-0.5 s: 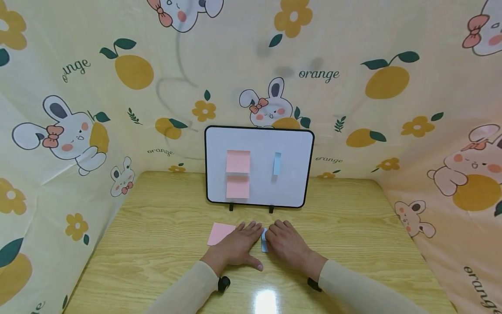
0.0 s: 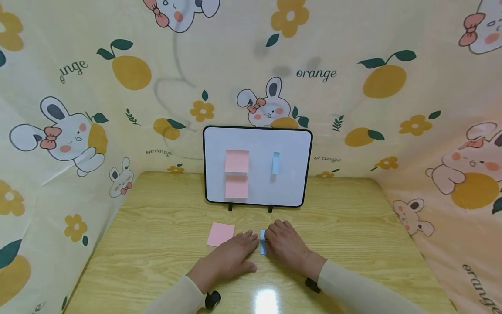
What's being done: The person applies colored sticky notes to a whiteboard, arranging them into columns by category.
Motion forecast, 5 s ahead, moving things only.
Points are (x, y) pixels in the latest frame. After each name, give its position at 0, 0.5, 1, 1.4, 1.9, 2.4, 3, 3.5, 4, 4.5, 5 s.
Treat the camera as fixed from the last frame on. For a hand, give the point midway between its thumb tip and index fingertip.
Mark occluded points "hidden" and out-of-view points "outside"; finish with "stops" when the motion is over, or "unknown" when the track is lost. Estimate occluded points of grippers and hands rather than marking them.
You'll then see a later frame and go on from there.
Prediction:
narrow blue sticky note: (263, 235) (263, 235) (263, 232) (265, 226) (275, 211) (278, 189) (274, 185) stops
left hand: (264, 253) (266, 263) stops
right hand: (272, 241) (271, 239) (273, 227) (274, 220) (279, 209) (287, 192) (284, 188) (284, 187) (281, 190) (280, 200) (279, 204)

